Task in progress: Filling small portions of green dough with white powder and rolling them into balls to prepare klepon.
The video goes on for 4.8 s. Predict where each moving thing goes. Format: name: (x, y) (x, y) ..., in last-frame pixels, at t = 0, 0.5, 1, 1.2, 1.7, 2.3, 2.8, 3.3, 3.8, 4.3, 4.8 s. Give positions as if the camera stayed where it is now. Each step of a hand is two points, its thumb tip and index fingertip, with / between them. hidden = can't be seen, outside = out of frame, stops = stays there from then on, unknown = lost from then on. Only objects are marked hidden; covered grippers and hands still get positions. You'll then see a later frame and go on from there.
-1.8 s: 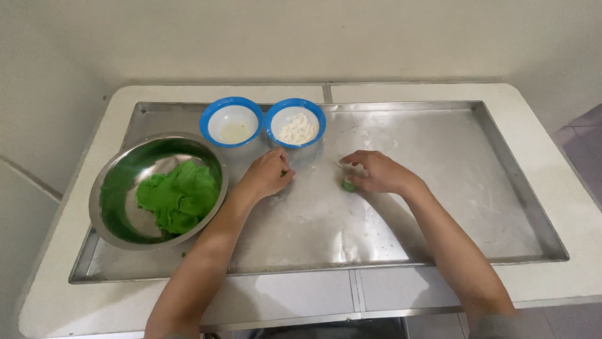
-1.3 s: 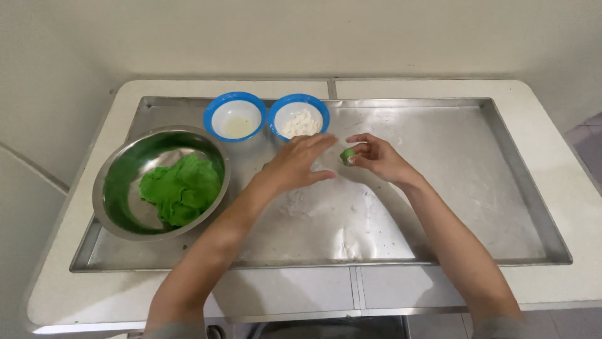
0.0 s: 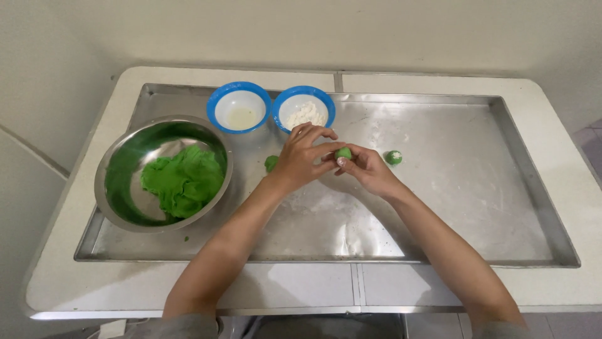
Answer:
right hand: (337, 161)/(327, 150) (340, 157)/(340, 143) (336, 159)/(331, 148) (338, 158)/(331, 148) (337, 157)/(334, 145) (337, 161)/(339, 142) (340, 157)/(334, 142) (336, 157)/(330, 144) (339, 159)/(328, 150) (336, 160)/(333, 149) (338, 154)/(331, 143)

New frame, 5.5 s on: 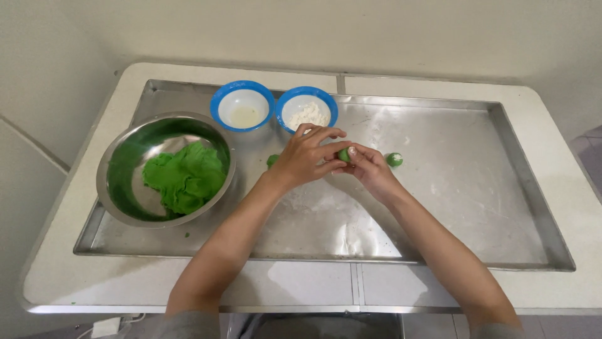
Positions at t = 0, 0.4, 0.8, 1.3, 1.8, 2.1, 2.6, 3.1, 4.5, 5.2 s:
small green dough ball: (345, 154) (346, 154) (343, 153) (342, 153) (342, 152) (347, 151) (418, 151) (414, 160) stops
left hand: (345, 163)/(350, 146) (346, 165)/(351, 145) (348, 163)/(350, 144) (348, 162)/(349, 145) (346, 164)/(346, 143) (344, 158)/(346, 138) (325, 155)/(327, 152) (322, 155)/(326, 153) (317, 153)/(319, 151) (294, 154)/(289, 155)
right hand: (349, 149)/(333, 147) (354, 147)/(337, 147) (350, 151)/(338, 147) (350, 150)/(338, 150) (344, 153)/(335, 146) (345, 161)/(342, 139) (417, 158)/(414, 149) (416, 169)/(412, 158) (420, 149)/(418, 147) (327, 112)/(330, 119)

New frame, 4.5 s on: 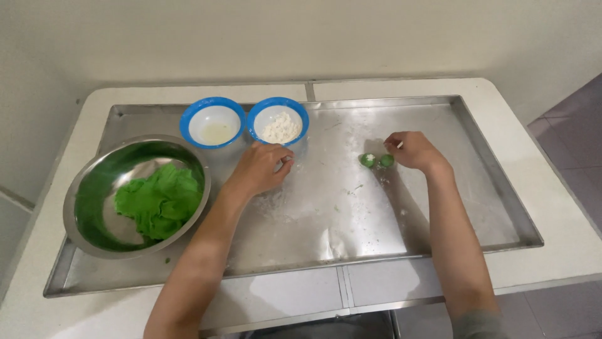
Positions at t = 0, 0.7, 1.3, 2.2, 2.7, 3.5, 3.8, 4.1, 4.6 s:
left hand: (290, 162)/(292, 160) (268, 166)/(263, 167) stops
right hand: (389, 147)/(388, 145) (297, 120)/(301, 127) (273, 132)/(269, 124) (274, 124)/(273, 124) (277, 122)/(275, 116) (396, 156)/(393, 146) (397, 157)/(394, 147) (394, 157)/(392, 153) (396, 157)/(392, 156)

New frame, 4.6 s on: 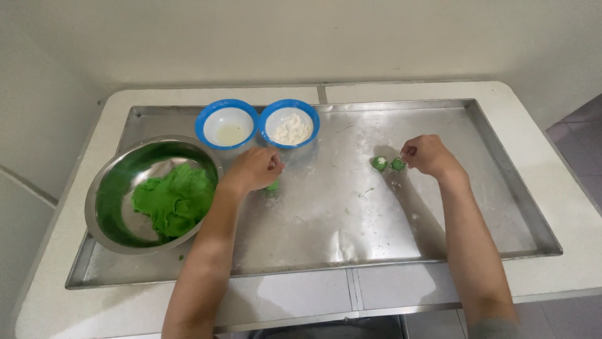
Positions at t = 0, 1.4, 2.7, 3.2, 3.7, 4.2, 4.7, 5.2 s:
lump of green dough: (271, 185) (271, 185) (271, 185) (271, 185) (271, 185) (271, 177) (270, 179) (310, 159)
left hand: (280, 167)/(276, 170) (281, 168)/(277, 170) (282, 169)/(277, 171) (282, 168)/(277, 170) (281, 168)/(278, 170) (278, 185)/(270, 173) (275, 193)/(267, 180) (314, 162)/(298, 147)
right hand: (408, 160)/(403, 159) (411, 155)/(409, 153) (410, 158)/(408, 155) (407, 156)/(411, 158) (408, 158)/(413, 160) (408, 152)/(414, 156) (412, 137)/(409, 131) (314, 177)/(314, 141)

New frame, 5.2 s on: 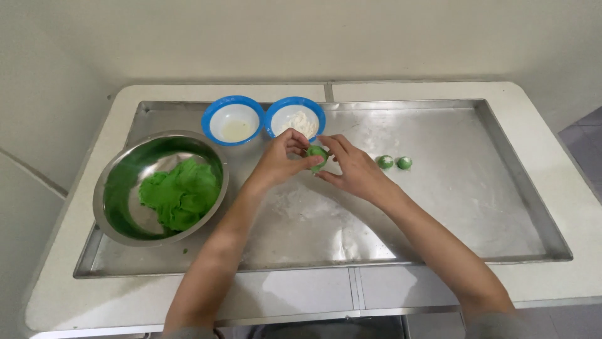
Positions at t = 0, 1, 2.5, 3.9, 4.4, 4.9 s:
lump of green dough: (316, 156) (321, 162) (327, 162) (320, 159) (317, 157) (289, 150)
left hand: (320, 160)/(305, 144) (314, 161)/(315, 159) (317, 159)/(316, 162) (320, 160)/(318, 162) (318, 159)/(317, 159) (295, 154)/(289, 152)
right hand: (320, 175)/(320, 139) (330, 166)/(323, 156) (335, 161)/(331, 155) (327, 167)/(327, 160) (341, 154)/(335, 155) (358, 137)/(359, 135)

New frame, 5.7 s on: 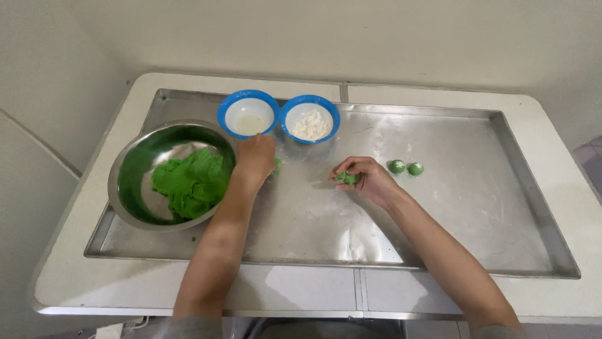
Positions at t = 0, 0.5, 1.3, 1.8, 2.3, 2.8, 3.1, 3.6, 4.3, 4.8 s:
lump of green dough: (276, 164) hidden hidden hidden hidden hidden (278, 168) (288, 171) hidden hidden
small piece of green dough: (347, 177) (350, 159) hidden hidden hidden hidden hidden hidden hidden hidden
left hand: (265, 163)/(264, 160) (279, 151)/(284, 144) (278, 167)/(278, 162) (272, 166)/(274, 160) (272, 169)/(271, 163) (268, 165)/(272, 162) (267, 172)/(279, 163) (289, 177)/(287, 169) (302, 166)/(280, 146) (323, 185)/(315, 163)
right hand: (349, 172)/(339, 174) (352, 163)/(339, 151) (321, 171)/(339, 151) (331, 198)/(343, 176) (341, 151)/(357, 137) (320, 206)/(326, 182) (324, 171)/(337, 150) (325, 196)/(329, 172) (328, 184)/(338, 163) (326, 181)/(339, 162)

